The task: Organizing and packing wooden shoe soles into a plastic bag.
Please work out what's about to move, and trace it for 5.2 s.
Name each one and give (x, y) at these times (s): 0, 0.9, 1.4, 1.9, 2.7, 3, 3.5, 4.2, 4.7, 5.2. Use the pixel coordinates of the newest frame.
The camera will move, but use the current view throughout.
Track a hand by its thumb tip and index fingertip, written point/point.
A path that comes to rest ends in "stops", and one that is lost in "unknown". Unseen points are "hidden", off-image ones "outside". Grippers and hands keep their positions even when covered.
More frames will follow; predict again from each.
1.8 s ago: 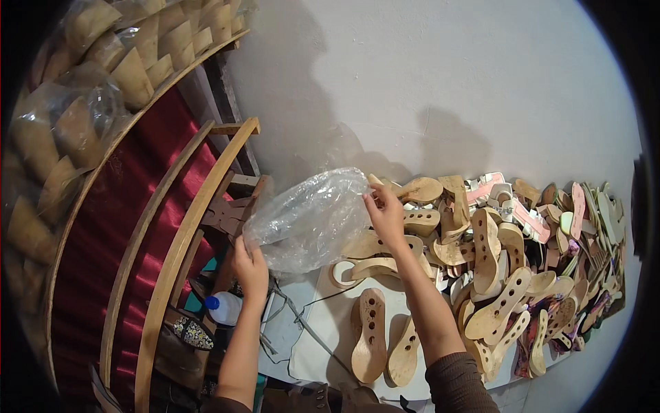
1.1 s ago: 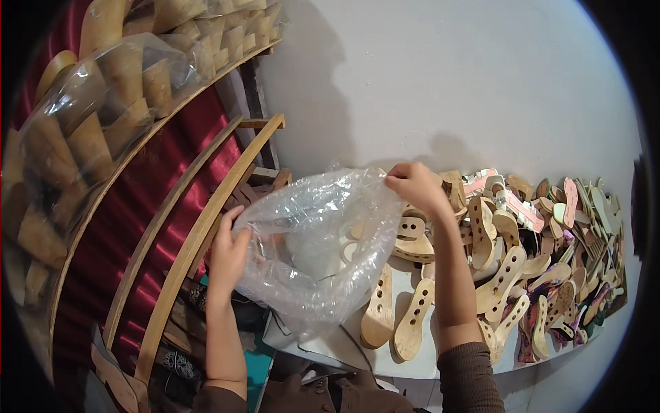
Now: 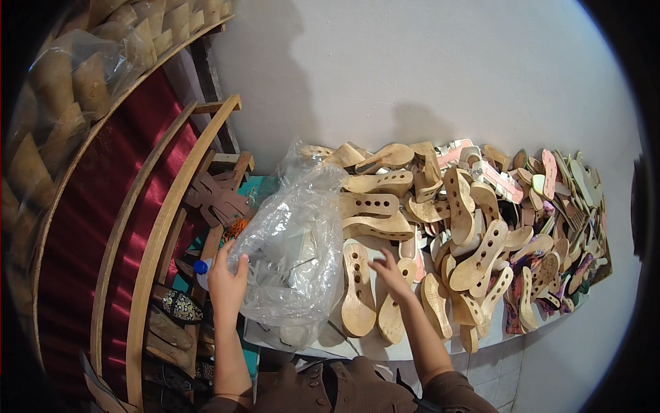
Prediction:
clear plastic bag: (289, 266) (294, 267) (295, 266) (307, 268) (309, 285) (303, 297) (304, 277) (316, 274) (314, 275) (313, 289)
stacked pair of wooden soles: (357, 289) (350, 291) (344, 297) (406, 266) (358, 253) (352, 285) (339, 294) (329, 265) (311, 268) (301, 292)
left hand: (245, 258)/(233, 243) (250, 262)/(241, 249) (253, 264)/(243, 250) (262, 265)/(251, 251) (294, 271)/(288, 259) (309, 263)/(296, 248) (294, 238)/(290, 236) (295, 311)/(279, 289) (302, 323)/(288, 304) (282, 243)/(274, 235)
right hand: (369, 261)/(381, 248) (348, 288)/(361, 279) (340, 294)/(368, 277) (413, 268)/(400, 263) (355, 261)/(382, 221) (356, 289)/(348, 263) (344, 298)/(334, 279) (340, 246)/(321, 249) (312, 263)/(324, 257) (296, 288)/(318, 272)

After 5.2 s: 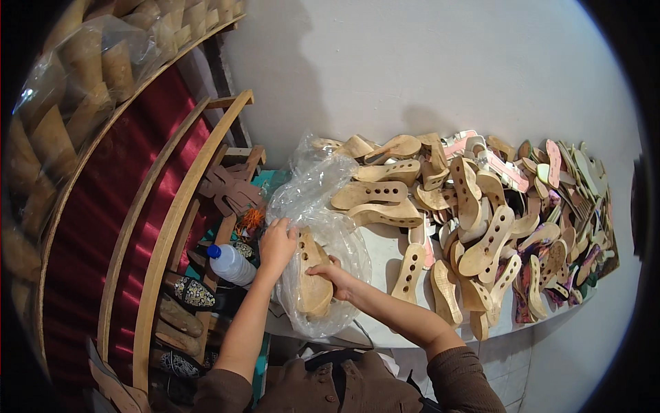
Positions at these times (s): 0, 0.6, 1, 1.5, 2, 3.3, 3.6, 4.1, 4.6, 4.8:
clear plastic bag: (325, 274) (334, 251) (329, 253) (331, 254) (337, 259) (313, 249) (299, 235) (284, 224) (286, 223) (279, 225)
stacked pair of wooden soles: (313, 275) (324, 252) (322, 256) (329, 255) (322, 259) (319, 249) (320, 264) (316, 259) stops
left hand: (295, 228)/(287, 220) (308, 299)/(286, 275) (292, 293)/(291, 277) (294, 297)/(295, 280) (303, 301)/(303, 285) (255, 274)/(254, 258) (225, 245)/(228, 235) (212, 243)/(216, 234) (234, 254)/(250, 241) (254, 254)/(267, 247)
right hand: (309, 273)/(330, 259) (323, 249)/(317, 248) (307, 255)/(322, 255) (318, 256)/(341, 253) (308, 249)/(329, 245) (367, 209)/(360, 191) (367, 174)/(359, 169) (334, 168)/(333, 165) (362, 252)/(367, 246) (345, 258)/(353, 252)

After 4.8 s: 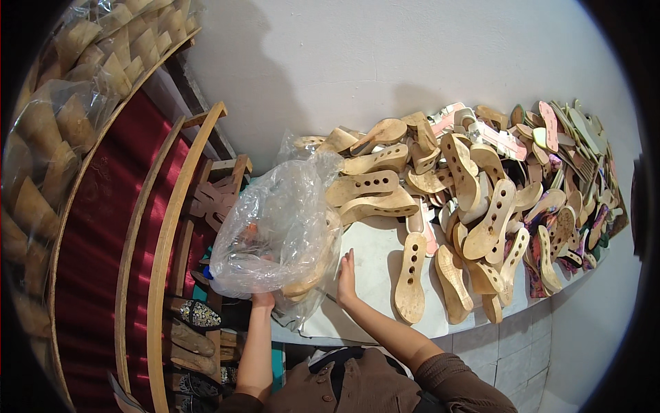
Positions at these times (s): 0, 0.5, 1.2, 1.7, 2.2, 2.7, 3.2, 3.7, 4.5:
clear plastic bag: (274, 232) (286, 245) (295, 240) (279, 240) (291, 243) (297, 249) stops
wooden sole with holes: (410, 279) (410, 279) (410, 279) (410, 279) (410, 279) (410, 279) (410, 279) (422, 271) (408, 283)
left hand: (253, 266)/(265, 256) (299, 283)/(303, 278) (310, 279)/(304, 263) (225, 271)/(241, 254) (231, 256)/(237, 240) (307, 325)/(290, 287) (404, 309)/(408, 289) (412, 301)/(393, 276) (385, 306)/(365, 292)
right hand: (345, 257)/(354, 249) (333, 253)/(332, 241) (325, 263)/(323, 254) (339, 255)/(334, 217) (342, 288)/(336, 282) (384, 271)/(368, 245) (440, 256)/(436, 240) (412, 289)/(412, 270) (441, 293)/(437, 272)

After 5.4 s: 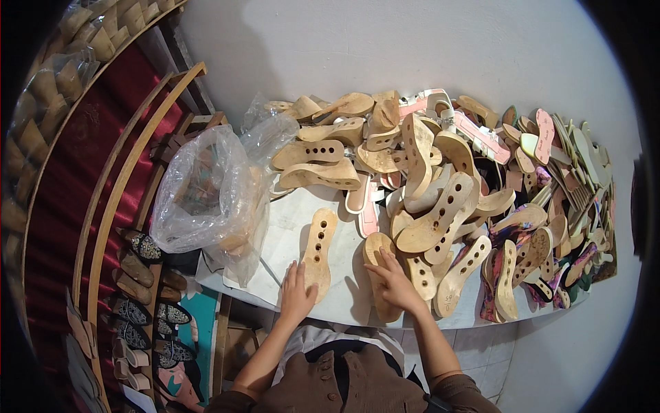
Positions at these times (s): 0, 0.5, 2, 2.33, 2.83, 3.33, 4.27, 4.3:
wooden sole with holes: (317, 255) (316, 254) (311, 254) (313, 254) hidden hidden (220, 179) (208, 174)
wooden sole with holes: (383, 275) (372, 265) (322, 235) (321, 242) (319, 250) (321, 252) (263, 142) (250, 129)
left hand: (314, 286)/(301, 264) (320, 282)/(305, 249) (334, 288)/(312, 258) (330, 292)/(310, 264) (312, 250)/(306, 240) (314, 253)/(315, 242) (179, 172)/(175, 155) (170, 169)/(163, 154)
right hand: (384, 285)/(369, 264) (385, 261)/(376, 243) (332, 250)/(344, 224) (326, 259)/(340, 236) (332, 252)/(339, 245) (325, 250)/(318, 250) (295, 127)/(275, 131) (278, 117)/(258, 123)

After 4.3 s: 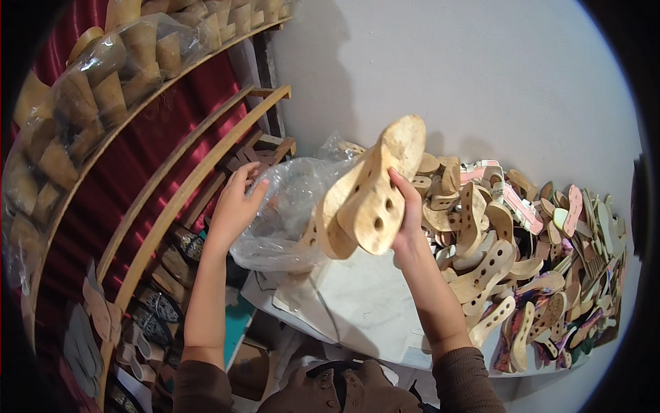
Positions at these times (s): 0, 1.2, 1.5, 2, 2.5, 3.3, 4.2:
clear plastic bag: (287, 215) (313, 221) (302, 224) (300, 226) (307, 237) (325, 242) (329, 236)
wooden sole with holes: (336, 210) (311, 221) (295, 258) (313, 264) (310, 247) (303, 244) hidden
wooden sole with holes: (385, 184) (333, 194) (313, 223) (329, 216) (325, 204) (320, 224) (319, 225)
left hand: (269, 188)/(259, 169) (282, 230)/(278, 203) (275, 216)/(266, 190) (290, 293)/(287, 246) (277, 289)/(292, 284) (306, 204)/(305, 194) (301, 167)/(302, 164)
right hand: (393, 175)/(370, 173) (336, 184)/(311, 193) (315, 213)/(301, 222) (328, 210)/(314, 218) (326, 199)/(314, 205) (320, 222)/(313, 221) (317, 221)/(309, 223)

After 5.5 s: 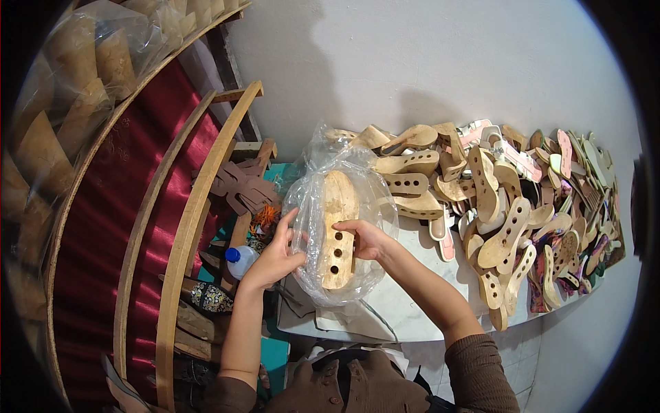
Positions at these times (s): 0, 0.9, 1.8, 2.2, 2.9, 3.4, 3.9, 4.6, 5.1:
clear plastic bag: (338, 237) (343, 232) (342, 232) (338, 232) (344, 233) (338, 229) (339, 224) (332, 213) (304, 213)
stacked pair of wooden soles: hidden hidden hidden hidden hidden hidden hidden (348, 272) (329, 248)
wooden sole with holes: hidden hidden hidden (346, 262) (347, 249) (348, 241) (349, 237) (354, 246) (320, 225)
wooden sole with holes: (337, 229) (333, 227) (345, 229) (337, 227) (340, 227) (336, 227) (333, 228) (352, 215) (306, 221)
left hand: (305, 257)/(295, 209) (304, 249)/(293, 205) (313, 248)/(318, 246) (308, 249)/(313, 244) (299, 252)/(298, 236) (317, 282)/(285, 259) (317, 301)/(288, 281) (280, 280)/(252, 257) (260, 252)/(256, 236)
right hand: (336, 224)/(326, 226) (342, 219)/(343, 207) (338, 230)/(325, 234) (337, 232)/(335, 225) (338, 233)/(334, 230) (361, 204)/(362, 188) (361, 159)/(360, 156) (359, 129)/(353, 126) (379, 206)/(370, 201)

